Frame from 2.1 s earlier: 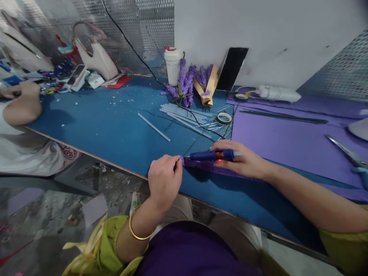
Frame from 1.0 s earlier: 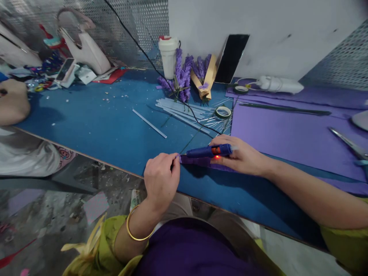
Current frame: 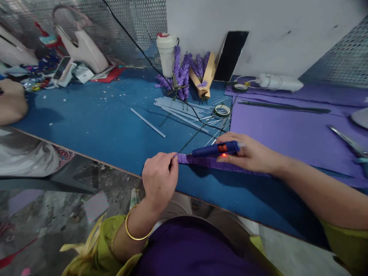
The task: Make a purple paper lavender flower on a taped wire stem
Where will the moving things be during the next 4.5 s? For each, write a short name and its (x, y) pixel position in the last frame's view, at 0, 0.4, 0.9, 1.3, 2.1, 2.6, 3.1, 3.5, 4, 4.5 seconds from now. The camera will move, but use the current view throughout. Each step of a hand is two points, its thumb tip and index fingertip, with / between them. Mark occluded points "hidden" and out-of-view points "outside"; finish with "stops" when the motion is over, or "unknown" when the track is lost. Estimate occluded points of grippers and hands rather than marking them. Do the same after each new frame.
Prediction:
blue hot glue gun: (219, 149) (222, 149) (214, 148) (225, 151) (219, 155) (218, 154) (222, 153) (222, 147) (208, 141) (229, 162)
fringed purple paper strip: (213, 164) (213, 164) (215, 164) (216, 165) (215, 165) (215, 165) (215, 165) (218, 165) (224, 172) (240, 193)
dark green wire stem: (190, 139) (190, 139) (189, 141) (192, 138) (192, 139) (192, 139) (192, 139) (193, 136) (242, 125) hidden
left hand: (174, 157)/(176, 156) (174, 157)/(176, 156) (173, 157)/(175, 155) (173, 158)/(175, 155) (174, 158)/(176, 156) (174, 158)/(176, 156) (174, 158)/(176, 156) (172, 157)/(174, 156) (167, 161)/(172, 159) (214, 158)/(223, 158)
right hand: (215, 159)/(217, 154) (220, 160)/(221, 153) (228, 154)/(216, 146) (217, 160)/(220, 153) (212, 164)/(216, 157) (211, 164)/(217, 157) (216, 163)/(225, 158) (233, 155)/(222, 149) (226, 145)/(211, 137) (267, 217)/(244, 210)

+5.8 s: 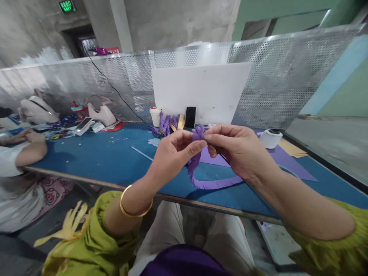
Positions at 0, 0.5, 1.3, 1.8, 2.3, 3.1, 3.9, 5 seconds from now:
fringed purple paper strip: (198, 178) (195, 176) (196, 185) (195, 187) (195, 190) (196, 183) (192, 194) (191, 189)
dark green wire stem: (223, 157) (227, 212) (207, 198) (212, 205) (216, 213) (210, 216) (223, 213) (215, 217)
left hand: (205, 139)/(201, 138) (198, 167)/(198, 174) (195, 186)/(192, 194) (195, 184)/(191, 193) (195, 185)/(197, 193) (196, 180)/(195, 187) (198, 177)/(195, 184) (200, 179)/(198, 182)
right hand: (202, 137)/(206, 138) (201, 168)/(203, 170) (200, 189)/(194, 189) (200, 191)/(192, 187) (199, 186)/(199, 187) (199, 184)/(200, 183) (205, 180)/(201, 180) (198, 179)/(198, 179)

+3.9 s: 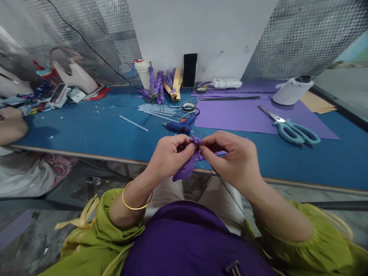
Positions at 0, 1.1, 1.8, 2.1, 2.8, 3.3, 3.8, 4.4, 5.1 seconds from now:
fringed purple paper strip: (187, 165) (187, 160) (195, 151) (195, 152) (198, 151) (195, 144) (191, 144) (190, 146) (189, 150)
dark green wire stem: (224, 184) (214, 189) (218, 181) (219, 184) (213, 185) (203, 182) (199, 171) (195, 175) (196, 180)
left hand: (195, 145)/(192, 153) (198, 147)/(195, 151) (196, 147)/(194, 153) (196, 142)/(192, 154) (201, 145)/(198, 153) (200, 148)/(196, 151) (195, 147)/(195, 150) (198, 151)/(197, 152) (195, 153)/(197, 156)
right hand: (205, 148)/(199, 149) (195, 148)/(196, 147) (200, 146)/(199, 148) (200, 144)/(199, 148) (199, 146)/(201, 142) (200, 144)/(202, 140) (200, 145)/(200, 143) (196, 147)/(198, 146) (196, 146)/(201, 147)

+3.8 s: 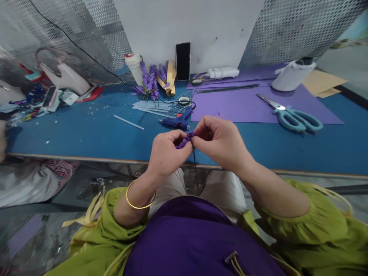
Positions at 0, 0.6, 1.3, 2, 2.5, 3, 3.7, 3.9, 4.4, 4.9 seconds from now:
fringed purple paper strip: (186, 140) (185, 142) (184, 146) (188, 142) (187, 146) (184, 144) (186, 141) (187, 143) (186, 146) (183, 146)
dark green wire stem: (195, 167) (192, 172) (193, 177) (198, 176) (196, 178) (195, 172) (200, 176) (201, 180) (197, 181) (195, 175)
left hand: (190, 143)/(191, 146) (194, 147)/(193, 148) (191, 149)/(193, 152) (190, 147)/(189, 153) (189, 146)/(193, 152) (190, 147)/(190, 154) (192, 148)/(191, 157) (195, 149)/(192, 157) (191, 148)/(191, 157) (189, 147)/(188, 156)
right hand: (196, 140)/(196, 138) (190, 143)/(192, 141) (191, 142)/(196, 142) (191, 139)/(185, 135) (189, 139)/(193, 139) (191, 136)/(192, 138) (191, 139)/(183, 136) (189, 142)/(189, 142) (188, 139)/(192, 140) (186, 136)/(189, 140)

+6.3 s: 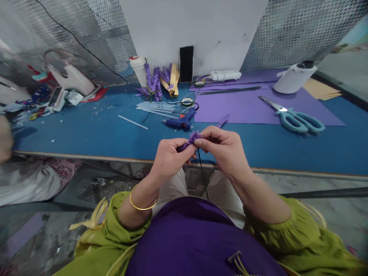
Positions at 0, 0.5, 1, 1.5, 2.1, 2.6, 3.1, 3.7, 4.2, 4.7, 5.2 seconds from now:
dark green wire stem: (203, 174) (203, 174) (206, 173) (201, 174) (203, 176) (209, 185) (208, 184) (205, 179) (203, 179) (210, 178) (217, 183)
left hand: (197, 147)/(196, 156) (198, 146)/(199, 150) (196, 146)/(194, 152) (197, 145)/(197, 149) (193, 145)/(193, 151) (192, 144)/(193, 147) (192, 143)/(192, 145) (192, 141)/(192, 147) (193, 143)/(192, 150) (198, 143)/(196, 148) (194, 140)/(195, 145)
right hand: (194, 141)/(198, 143) (197, 138)/(202, 141) (193, 140)/(198, 143) (195, 140)/(198, 143) (194, 156)/(195, 159) (196, 155)/(188, 150) (196, 155)/(186, 147) (195, 154)/(188, 149) (197, 144)/(195, 144) (195, 135)/(198, 140) (191, 136)/(195, 140)

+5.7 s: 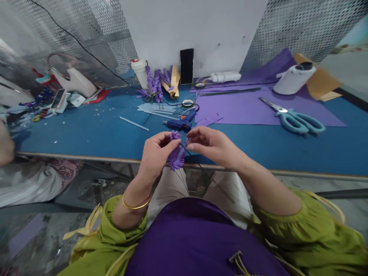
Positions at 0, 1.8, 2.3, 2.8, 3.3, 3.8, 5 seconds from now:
blue hot glue gun: (181, 123) (181, 123) (179, 122) (185, 119) (193, 115) (177, 134) (172, 136)
fringed purple paper strip: (177, 153) (198, 149) (198, 148) (200, 148) (200, 147) (188, 148) (178, 148)
dark green wire stem: (208, 175) (164, 133) (163, 129) (166, 130) (165, 130) (162, 132) (160, 134)
left hand: (182, 141)/(180, 137) (154, 150)/(153, 145) (155, 151)/(154, 148) (155, 151)/(156, 147) (156, 151)/(155, 144) (154, 152)/(153, 147) (153, 151)/(154, 149)
right hand: (188, 147)/(187, 143) (238, 136)/(247, 144) (195, 119)/(185, 115) unknown

